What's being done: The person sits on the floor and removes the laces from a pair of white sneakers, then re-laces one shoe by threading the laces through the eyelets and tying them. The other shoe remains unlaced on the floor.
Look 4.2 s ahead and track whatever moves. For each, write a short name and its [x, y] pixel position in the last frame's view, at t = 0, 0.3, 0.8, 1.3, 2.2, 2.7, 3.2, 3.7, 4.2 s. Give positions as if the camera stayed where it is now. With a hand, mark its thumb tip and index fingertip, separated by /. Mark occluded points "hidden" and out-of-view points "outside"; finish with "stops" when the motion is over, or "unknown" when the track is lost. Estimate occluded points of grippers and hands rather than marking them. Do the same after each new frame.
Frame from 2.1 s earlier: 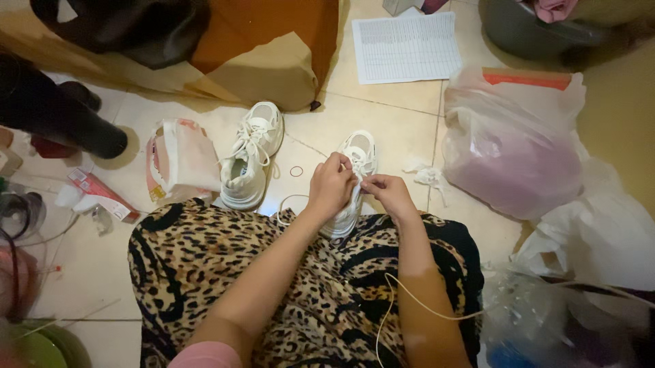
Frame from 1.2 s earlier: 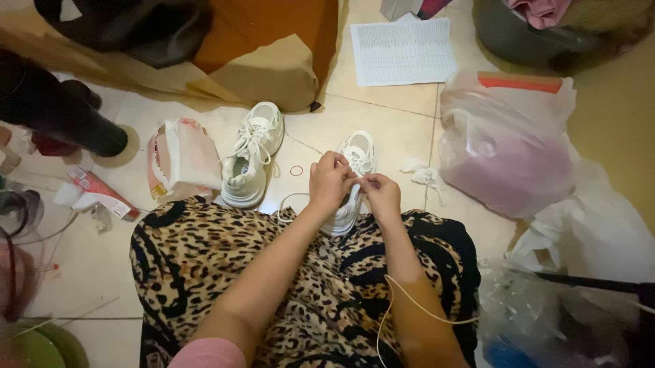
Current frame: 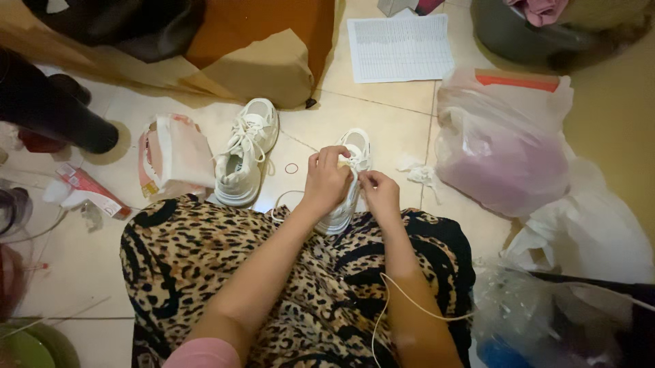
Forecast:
white shoelace: [355, 169] [355, 170] [372, 174] [395, 180] [372, 177] [361, 175] [358, 172] [360, 172] [367, 183]
left hand: [351, 179]/[347, 176] [351, 179]/[349, 175] [339, 183]/[345, 160] [342, 184]/[343, 159] [411, 231]/[420, 227] [294, 144]/[296, 141] [135, 101]/[77, 93] [353, 184]/[341, 170] [344, 173]/[353, 176]
right hand: [361, 177]/[362, 176] [362, 177]/[359, 178] [469, 177]/[462, 169] [572, 217]/[567, 202] [403, 182]/[400, 180] [405, 182]/[401, 180] [390, 178]/[390, 188] [367, 185]/[368, 178] [407, 196]/[396, 190]

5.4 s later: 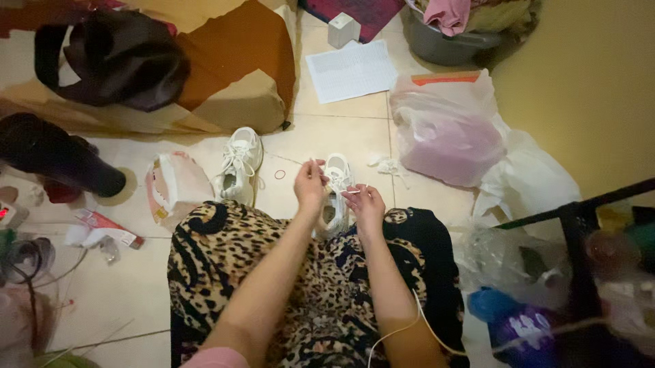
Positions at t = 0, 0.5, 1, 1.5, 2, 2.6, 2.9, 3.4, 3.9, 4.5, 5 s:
white shoelace: [338, 184] [336, 172] [326, 160] [323, 165] [323, 168] [320, 168] [325, 163] [325, 165] [326, 169] stops
left hand: [314, 162]/[324, 163] [316, 158]/[322, 159] [330, 158]/[330, 170] [317, 148]/[317, 153] [322, 159]/[327, 157] [317, 159]/[322, 154] [327, 162]/[331, 160] [318, 154]/[325, 156] [314, 156]/[321, 158] [289, 168]/[287, 178] [314, 181]/[310, 172]
right hand: [365, 186]/[358, 185] [356, 150]/[349, 152] [330, 154]/[328, 152] [333, 174]/[333, 172] [327, 176]/[332, 173] [326, 181]/[328, 178] [327, 177]/[327, 171] [322, 166]/[336, 170] [340, 168]/[342, 170] [409, 161]/[409, 165] [354, 169]/[356, 167]

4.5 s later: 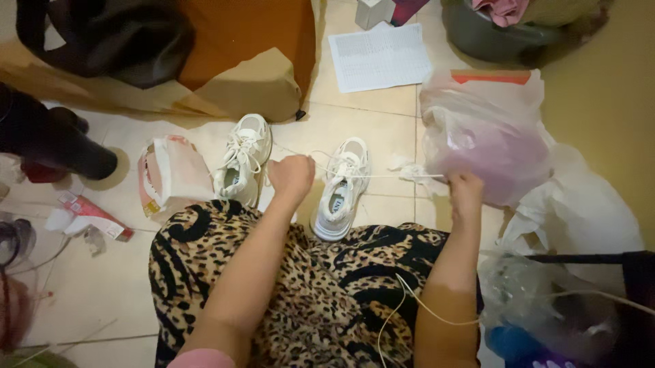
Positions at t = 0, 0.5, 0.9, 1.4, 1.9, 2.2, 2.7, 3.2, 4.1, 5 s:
left hand: [308, 163]/[304, 173] [334, 183]/[331, 171] [334, 186]/[329, 179] [329, 153]/[328, 163] [349, 156]/[355, 160] [355, 168]/[361, 163] [351, 169]/[351, 167] [351, 173]/[346, 166] [345, 165]/[342, 167] [325, 162]/[323, 168]
right hand: [448, 173]/[446, 178] [382, 174]/[385, 171] [354, 180]/[358, 179] [398, 164]/[393, 172] [371, 159]/[364, 154] [367, 163]/[360, 154] [360, 169]/[361, 166] [362, 165]/[362, 162] [348, 179]/[349, 162] [392, 168]/[388, 172]

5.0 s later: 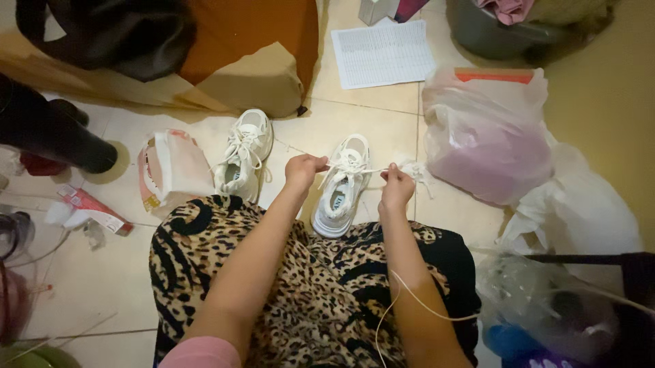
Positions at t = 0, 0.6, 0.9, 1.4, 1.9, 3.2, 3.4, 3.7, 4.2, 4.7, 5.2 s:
white sneaker: [342, 186] [342, 186] [347, 182] [348, 184] [346, 182] [347, 188] [342, 188] [342, 189] [344, 191] [356, 190] [353, 190]
crumpled white wipe: [413, 170] [413, 170] [413, 170] [409, 161] [421, 170] [368, 193] [354, 192] [356, 191] [367, 192] [387, 191] hidden
left hand: [325, 159]/[323, 164] [318, 152]/[312, 155] [342, 193]/[332, 198] [358, 206]/[342, 204] [356, 203]/[334, 213] [340, 180]/[339, 175] [339, 182]/[338, 180] [342, 184]/[341, 183] [344, 183]/[344, 176] [353, 188]/[356, 179] [360, 185]/[356, 176]
right hand: [393, 165]/[388, 170] [431, 165]/[425, 166] [442, 173]/[446, 172] [406, 173]/[407, 163] [434, 163]/[425, 158] [373, 187]/[378, 180] [358, 187]/[357, 179] [346, 184]/[358, 178] [355, 184]/[359, 180] [354, 180]/[375, 169] [360, 176]/[356, 171]

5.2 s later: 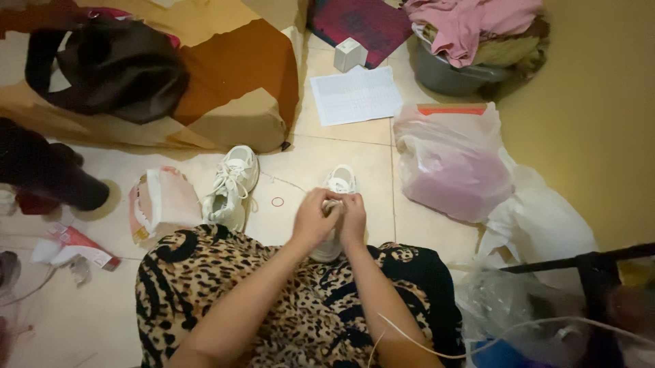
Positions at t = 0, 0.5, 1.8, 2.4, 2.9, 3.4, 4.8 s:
white sneaker: [334, 213] [337, 203] [329, 178] [342, 208] [348, 209] [342, 210] [340, 210]
crumpled white wipe: hidden hidden [391, 183] [362, 185] [314, 210] [397, 187] [392, 184]
left hand: [339, 207]/[335, 199] [333, 197]/[345, 209] [334, 188]/[329, 201] [353, 222]/[347, 230] [358, 226]/[355, 219] stops
right hand: [340, 201]/[336, 196] [342, 205]/[347, 195] [397, 185]/[406, 170] [359, 189]/[363, 178] [324, 219]/[313, 207] [386, 188]/[391, 179] [387, 188]/[387, 185]

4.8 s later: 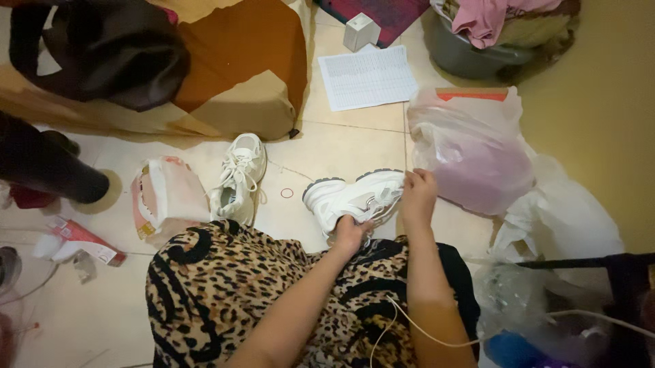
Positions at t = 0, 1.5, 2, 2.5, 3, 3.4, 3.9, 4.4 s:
white sneaker: [353, 201] [356, 196] [379, 194] [360, 190] [360, 210] [357, 206] [357, 201] [368, 184]
crumpled white wipe: [411, 177] [384, 193] [427, 176] [348, 200] [387, 187] [360, 198] [349, 213] [404, 165]
left hand: [373, 222]/[365, 211] [369, 213]/[354, 216] [347, 198]/[367, 197] [328, 192]/[340, 195] [353, 203]/[359, 201] [349, 201]/[350, 206] [340, 193]/[348, 195] [341, 186]/[356, 185]
right hand: [406, 181]/[406, 177] [393, 189]/[388, 186] [425, 177]/[427, 168] [357, 206]/[352, 199] [384, 189]/[384, 180] [366, 198]/[361, 193] [358, 216]/[355, 207] [404, 167]/[404, 155]

